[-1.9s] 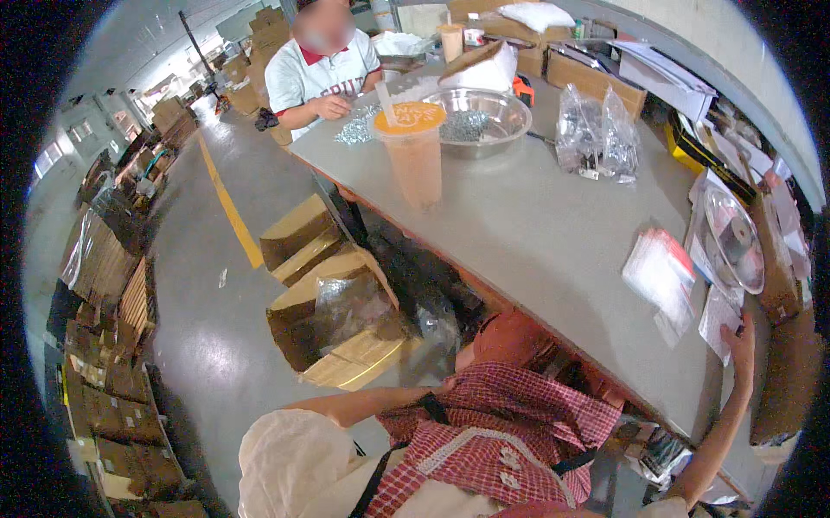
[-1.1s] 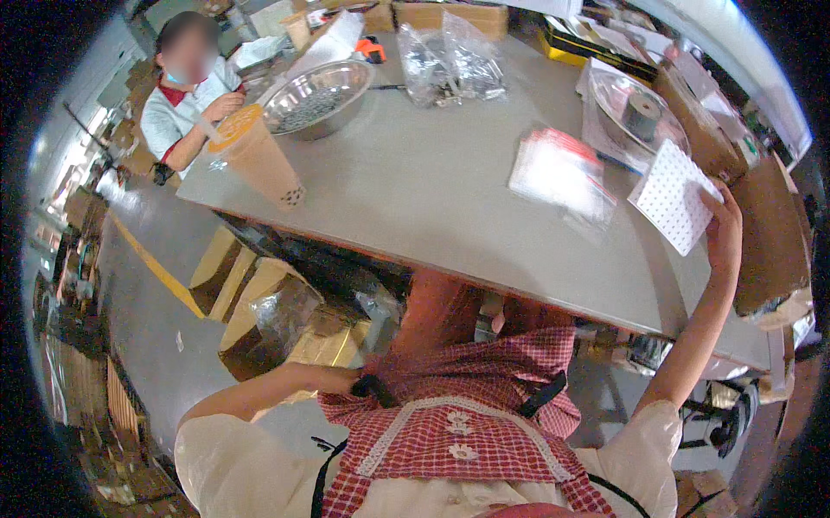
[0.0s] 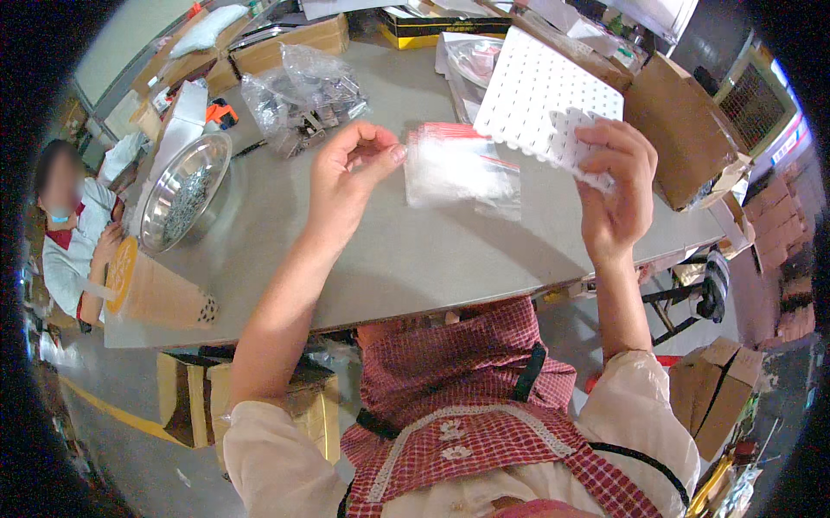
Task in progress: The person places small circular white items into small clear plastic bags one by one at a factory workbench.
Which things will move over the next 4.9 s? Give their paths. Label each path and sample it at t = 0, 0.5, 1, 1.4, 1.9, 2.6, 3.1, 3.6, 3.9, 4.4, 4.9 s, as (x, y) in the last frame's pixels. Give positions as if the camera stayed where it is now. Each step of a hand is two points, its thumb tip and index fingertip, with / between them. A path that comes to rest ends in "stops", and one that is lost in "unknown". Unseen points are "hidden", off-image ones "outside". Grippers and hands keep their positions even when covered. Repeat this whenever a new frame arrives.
white sheets of small round stickers: (547, 106) (501, 169) (465, 208) (449, 223) (441, 230) (452, 239) (453, 237) (449, 236) stops
small clear zip bag: hidden hidden hidden hidden hidden (489, 171) (563, 184) stops
small clear zip bag: hidden hidden hidden hidden hidden hidden (488, 154) (507, 162) (525, 170) stops
left hand: (404, 152)/(398, 144) (383, 147)/(406, 121) (433, 176)/(437, 151) (432, 194)/(426, 153) (434, 196)/(429, 159) (435, 207)/(431, 175) (434, 208)/(430, 176) (435, 205)/(429, 168) (435, 207)/(432, 169) (432, 207)/(431, 171) (428, 202)/(425, 171)
right hand: (580, 170)/(589, 160) (552, 173)/(560, 153) (506, 190)/(504, 165) (487, 186)/(487, 161) (475, 192)/(475, 181) (514, 182)/(526, 175) (503, 158)/(505, 148) (507, 187)/(510, 178) (489, 211)/(488, 198) (491, 219)/(493, 206) (524, 152)/(524, 151)

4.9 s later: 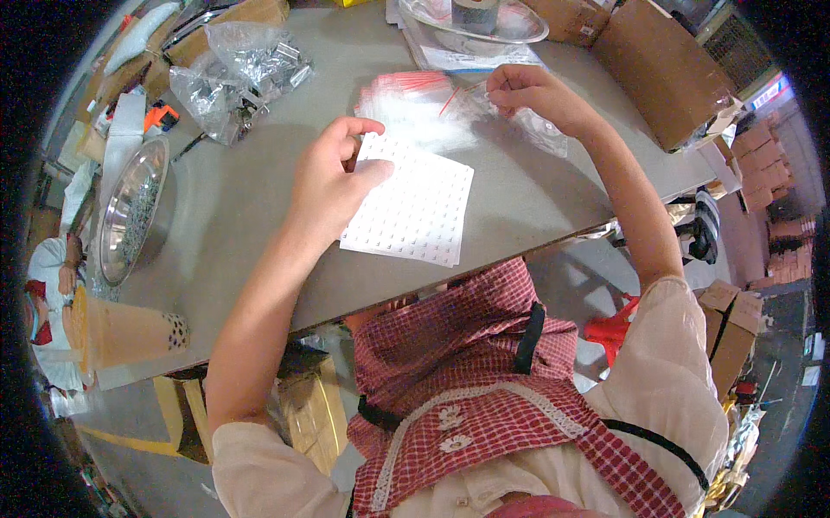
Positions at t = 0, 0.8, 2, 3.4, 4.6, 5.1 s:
small clear zip bag: (547, 133) (547, 133) (567, 111) (536, 90) hidden hidden
small clear zip bag: (504, 113) (504, 113) (546, 115) (537, 90) hidden hidden
small clear zip bag: (477, 106) (498, 105) (521, 120) hidden hidden hidden
right hand: (495, 96)/(494, 96) (494, 96)/(503, 87) (582, 130)/(585, 107) (552, 110)/(549, 100) (475, 25)/outside (462, 29)/outside

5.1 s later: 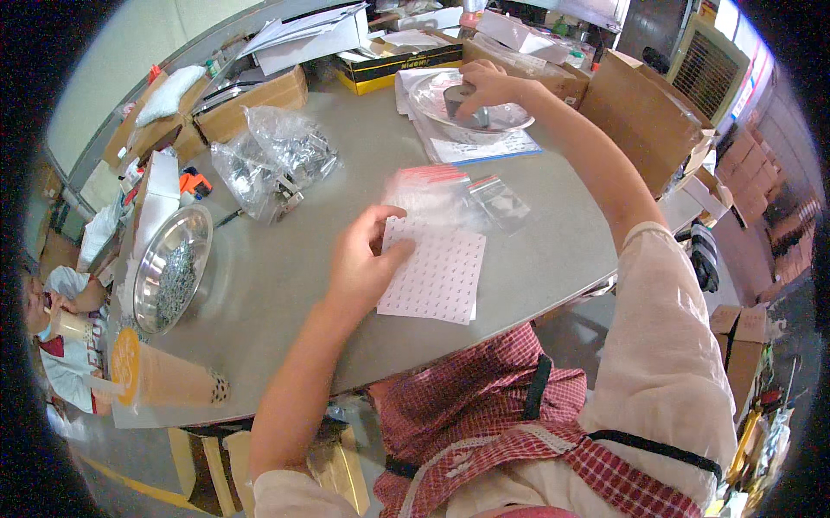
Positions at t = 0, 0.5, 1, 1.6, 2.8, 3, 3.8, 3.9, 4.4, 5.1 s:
white sheets of small round stickers: (432, 271) (429, 261) (413, 249) (428, 263) (444, 276) (447, 277) (469, 288) (468, 294) (462, 284) (469, 297)
grey cylindrical weight: (464, 104) (484, 61) (483, 82) (480, 107) stops
small clear zip bag: (501, 202) (501, 202) (501, 202) hidden hidden (531, 195) (528, 207) (528, 207) (531, 180) (572, 177)
small clear zip bag: hidden hidden hidden hidden hidden hidden hidden hidden (489, 211) (533, 217)
left hand: (410, 245)/(403, 217) (402, 240)/(389, 207) (387, 232)/(367, 196) (409, 234)/(396, 203) (409, 239)/(403, 219) (412, 240)/(409, 218) (431, 258)/(430, 236) (429, 260)/(428, 238) (421, 256)/(424, 237) (429, 267)/(434, 245)
right hand: (461, 117)/(464, 81) (478, 60)/(484, 52) (442, 110)/(439, 83) (426, 217)/(418, 204) (467, 192)/(474, 178) (510, 193)/(523, 182) (437, 245)/(429, 233) (441, 253)/(429, 241) (548, 174)/(550, 167) (524, 245)/(521, 237)

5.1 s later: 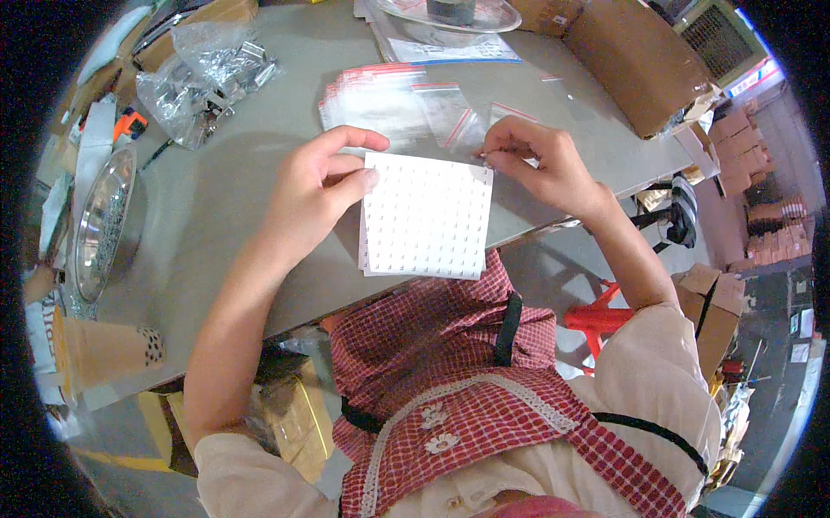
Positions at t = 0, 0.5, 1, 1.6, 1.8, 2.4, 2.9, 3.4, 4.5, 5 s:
white sheets of small round stickers: (425, 216) (451, 284) (454, 310) (477, 305) (468, 317) (469, 305) (460, 312) (491, 279) (402, 252) (387, 201)
small clear zip bag: (555, 93) (555, 93) (555, 93) (555, 93) hidden hidden hidden (546, 87) outside hidden
small clear zip bag: (511, 124) (455, 156) (455, 156) (455, 156) (455, 156) (455, 156) (455, 156) (455, 156) hidden hidden
small clear zip bag: hidden hidden (496, 134) (489, 132) (487, 136) (505, 138) (539, 135) (554, 141) hidden hidden
left hand: (375, 177)/(384, 151) (425, 223)/(448, 194) (476, 249)/(494, 234) (465, 264)/(483, 249) (467, 259)/(486, 241) (470, 254)/(484, 234) (466, 260)/(480, 249) (510, 224)/(514, 216) (369, 196)/(376, 173) (342, 162)/(343, 137)
right hand: (497, 158)/(495, 149) (543, 109)/(536, 113) (523, 131)/(518, 124) (502, 143)/(510, 140) (509, 115)/(522, 109) (453, 106)/(467, 84) (541, 128)/(528, 98) (555, 94)/(548, 86) outside outside

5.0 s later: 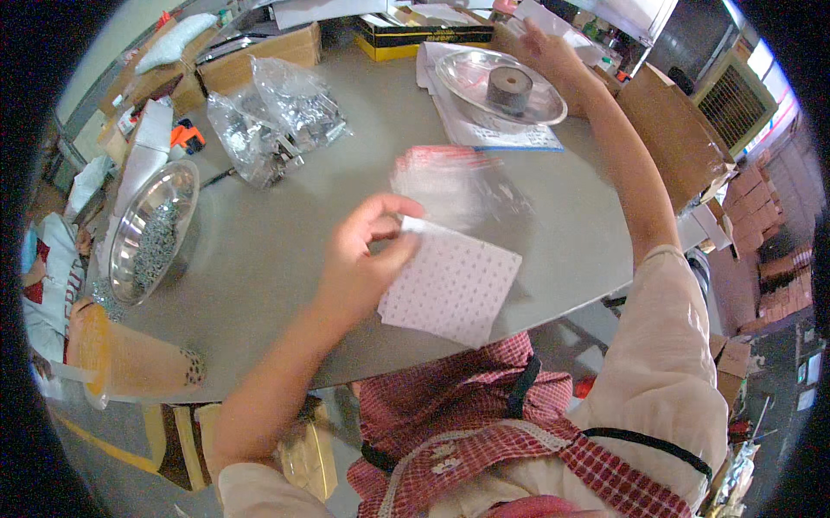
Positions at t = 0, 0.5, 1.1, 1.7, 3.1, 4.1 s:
white sheets of small round stickers: (450, 281) (466, 261) (443, 267) (442, 272) (441, 278) (449, 282)
left hand: (415, 240)/(417, 217) (430, 236)/(426, 217) (429, 243)/(427, 229) (428, 245)/(427, 234) (433, 247)/(427, 233) (437, 256)/(425, 243)
right hand: (509, 45)/(519, 41) (493, 245)/(487, 226) (502, 234)/(500, 218) (515, 183)/(516, 174) (486, 243)/(482, 230) (498, 198)/(490, 188)

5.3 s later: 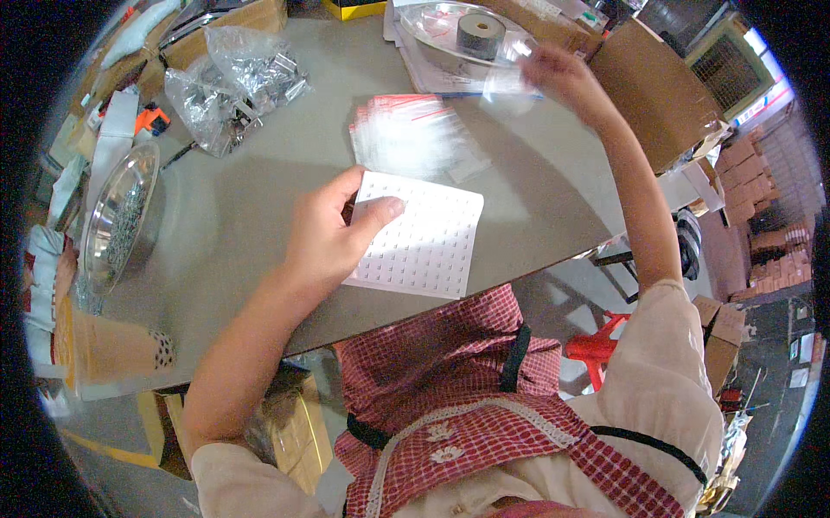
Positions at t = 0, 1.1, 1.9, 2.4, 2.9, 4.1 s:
white sheets of small round stickers: (415, 234) (417, 224) (407, 196) (414, 134) (383, 161) (421, 180)
grey cylindrical weight: (479, 36) (511, 14) (471, 28) stops
left hand: (396, 206)/(390, 191) (396, 197)/(389, 183) (382, 172)/(377, 164) (389, 166)/(362, 132) (358, 152)/(359, 137) (389, 172)/(387, 149)
right hand: (528, 70)/(523, 70) (512, 21)/outside (438, 181)/(427, 150) (434, 162)/(439, 112) (442, 145)/(424, 129) (454, 144)/(451, 130)

